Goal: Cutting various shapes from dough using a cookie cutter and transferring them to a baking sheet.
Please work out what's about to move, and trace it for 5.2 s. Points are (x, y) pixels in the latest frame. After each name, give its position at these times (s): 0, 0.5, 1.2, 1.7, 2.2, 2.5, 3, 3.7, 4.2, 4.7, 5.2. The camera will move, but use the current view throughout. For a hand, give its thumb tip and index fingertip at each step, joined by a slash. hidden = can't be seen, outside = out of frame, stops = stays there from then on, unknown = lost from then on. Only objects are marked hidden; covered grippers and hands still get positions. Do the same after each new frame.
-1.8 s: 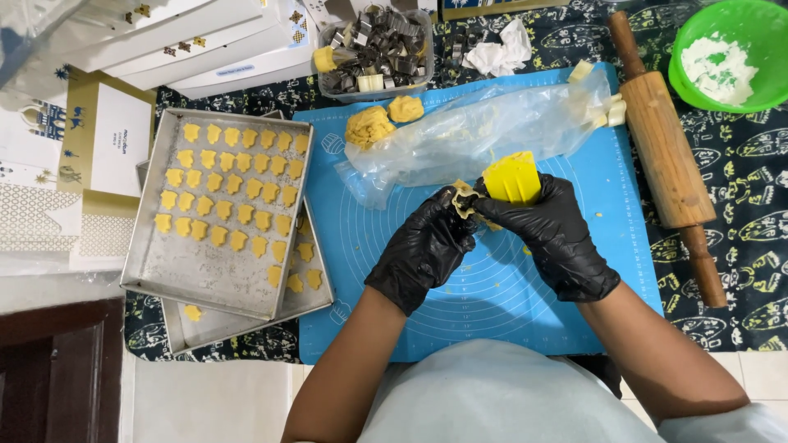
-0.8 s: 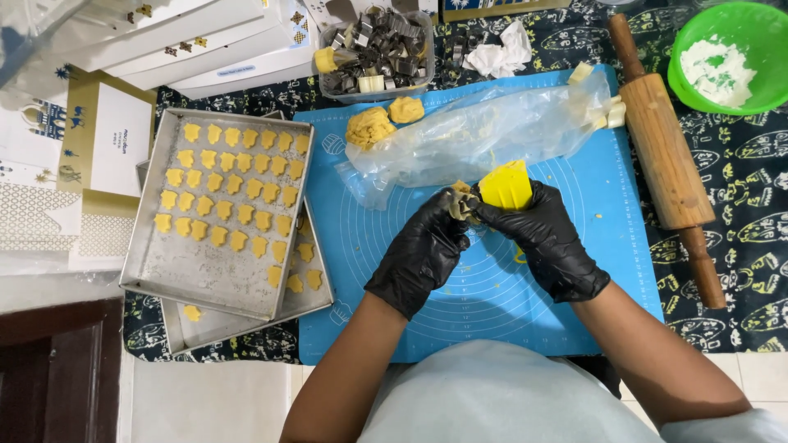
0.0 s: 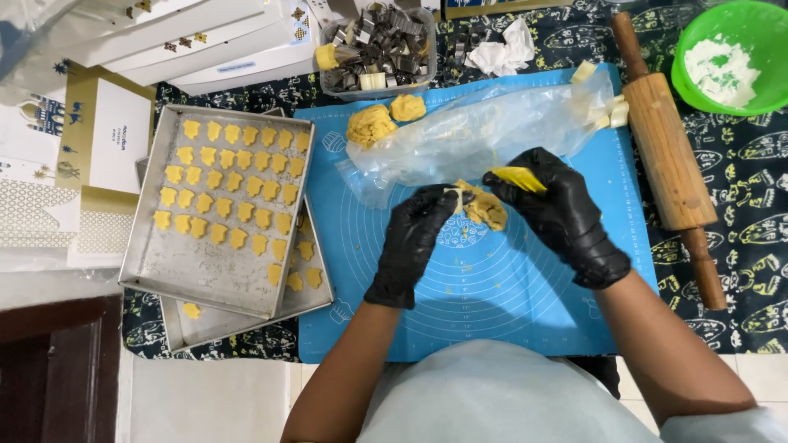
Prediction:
yellow spatula: (523, 181) (564, 170) (614, 217) (562, 201) (530, 233) (485, 206) (544, 193) (569, 197) (569, 197) (569, 197) (548, 194)
small cookie cutter: (457, 198) (406, 204) (406, 201) (406, 201) (406, 201) (406, 201) (406, 201) (406, 201) (406, 201) (406, 201) (412, 205)
piece of cookie dough: (483, 207) (483, 207) (483, 207) (483, 207) (483, 207) (463, 212) (467, 222) (469, 225) (465, 238) stops
left hand: (465, 193)/(464, 189) (415, 220)/(404, 203) (504, 255)/(521, 225) (466, 235)/(454, 188) (463, 234)/(456, 180) (462, 227)/(460, 183) (459, 229)/(455, 190) (453, 233)/(455, 202) (466, 248)/(472, 222) (468, 249)/(466, 229) (411, 212)/(412, 189)
right hand: (484, 196)/(496, 172) (587, 189)/(558, 143) (621, 230)/(634, 201) (566, 192)/(576, 161) (516, 216)/(525, 189) (490, 238)/(501, 221) (554, 199)/(553, 161) (506, 220)/(493, 205) (478, 240)/(467, 218) (491, 241)/(472, 215) (559, 214)/(564, 192)

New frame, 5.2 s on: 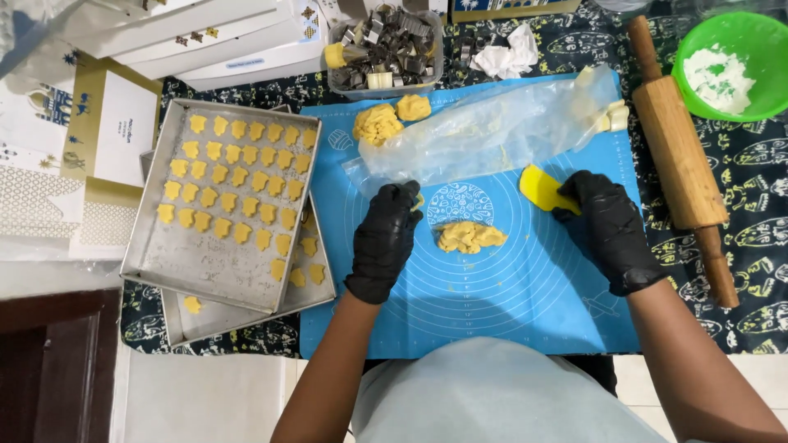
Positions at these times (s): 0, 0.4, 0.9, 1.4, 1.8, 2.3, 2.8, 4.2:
yellow spatula: (550, 193) (558, 196) (683, 106) (710, 93) (737, 80) stops
small cookie cutter: (416, 202) (417, 210) (400, 214) (378, 208) (361, 204) (342, 198) stops
clear plastic sheet: (484, 130) (484, 130) (484, 130) (484, 130) (478, 133) (490, 209) (486, 225) (482, 206)
left hand: (415, 209)/(416, 185) (427, 215)/(422, 190) (408, 219)/(404, 192) (384, 196)/(345, 153) (403, 165)/(414, 151) (389, 266)/(411, 257) (402, 327)/(395, 301) (532, 218)/(524, 166)
right hand: (560, 213)/(565, 192) (572, 212)/(580, 184) (698, 159)/(708, 124) unknown

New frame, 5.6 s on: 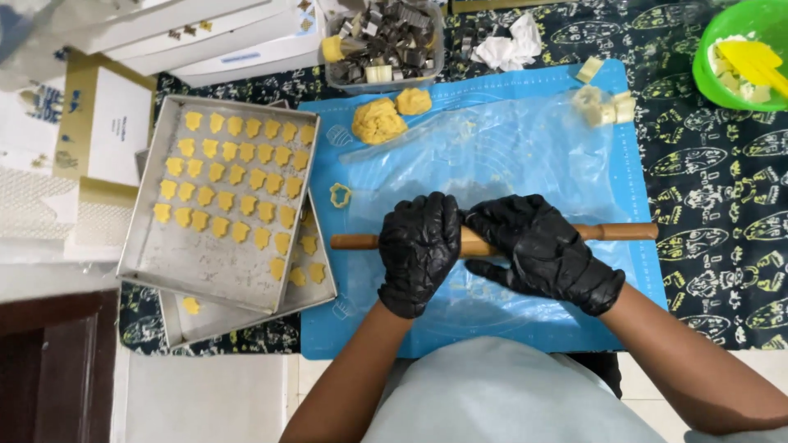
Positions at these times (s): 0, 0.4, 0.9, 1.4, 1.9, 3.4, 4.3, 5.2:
wooden rolling pin: (490, 237) (485, 219) (483, 214) (484, 252) (484, 252) (483, 240) (672, 122) (690, 149)
left hand: (462, 216)/(452, 199) (452, 181)/(434, 167) (449, 187)/(434, 179) (456, 253)/(440, 231) (452, 241)/(435, 241) (449, 221)/(436, 215) (451, 312)/(432, 288) (424, 307)/(419, 295)
right hand: (465, 258)/(464, 219) (464, 213)/(455, 176) (462, 210)/(453, 170) (485, 265)/(465, 242) (492, 267)/(473, 245) (479, 233)/(462, 192) (650, 152)/(693, 106) (542, 296)/(528, 256)

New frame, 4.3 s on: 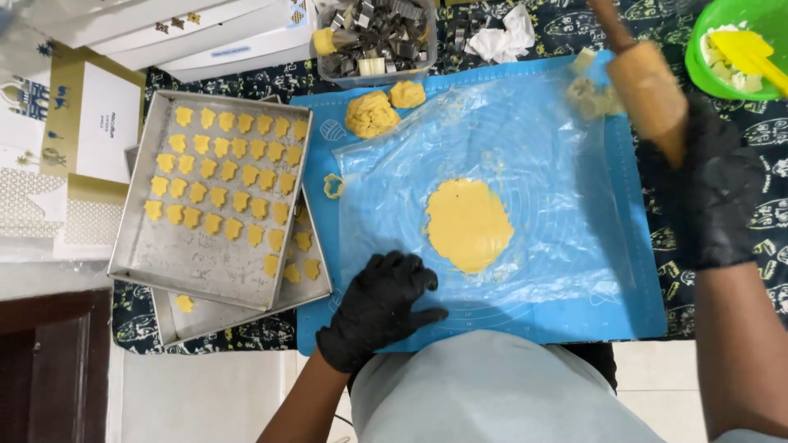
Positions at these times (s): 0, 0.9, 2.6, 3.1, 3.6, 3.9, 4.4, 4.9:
small cookie cutter: (334, 186) (334, 186) (334, 186) (348, 195) (360, 203) hidden hidden hidden
clear plastic sheet: (481, 194) (481, 194) (463, 128) (469, 123) stops
wooden rolling pin: (665, 118) (682, 146) stops
left hand: (446, 310)/(428, 286) (419, 306)/(414, 293) (398, 184)/(403, 171) (336, 151)/(309, 165) (385, 202)/(355, 176) (472, 212)/(449, 186) (415, 202)/(423, 174) (417, 202)/(425, 183)
right hand: (643, 149)/(685, 103) (537, 293)/(523, 254) (529, 142)/(518, 134) (600, 78)/(586, 73) (518, 158)/(514, 148) (467, 194)/(460, 178) (441, 217)/(433, 189) (441, 217)/(432, 187)

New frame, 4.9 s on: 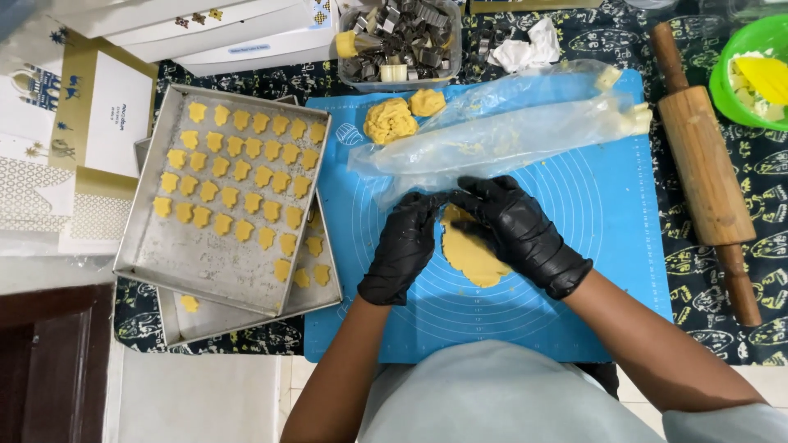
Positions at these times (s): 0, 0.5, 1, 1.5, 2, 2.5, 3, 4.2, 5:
right hand: (459, 227)/(451, 196) (456, 221)/(454, 212) (457, 222)/(461, 212) (455, 231)/(463, 218) (486, 215)/(486, 179) (479, 221)/(478, 197) (486, 217)/(488, 206) (448, 251)/(446, 230) (448, 248)/(448, 239)

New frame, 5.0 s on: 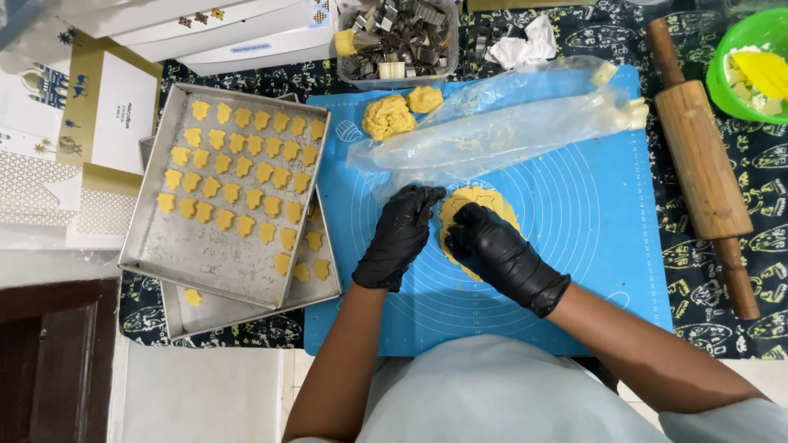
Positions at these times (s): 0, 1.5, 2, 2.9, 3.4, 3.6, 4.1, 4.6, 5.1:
left hand: (439, 203)/(440, 184) (435, 205)/(440, 185) (430, 205)/(436, 178) (463, 227)/(474, 207) (481, 242)/(482, 240) (481, 242)/(479, 236) (457, 199)/(453, 197) (428, 203)/(427, 195) (418, 208)/(422, 191)
right hand: (447, 242)/(447, 234) (472, 245)/(473, 227) (464, 247)/(470, 222) (531, 194)/(530, 171) (528, 207)/(529, 184) (529, 208)/(528, 185) (521, 213)/(522, 194) (496, 239)/(494, 217) (493, 239)/(497, 220)

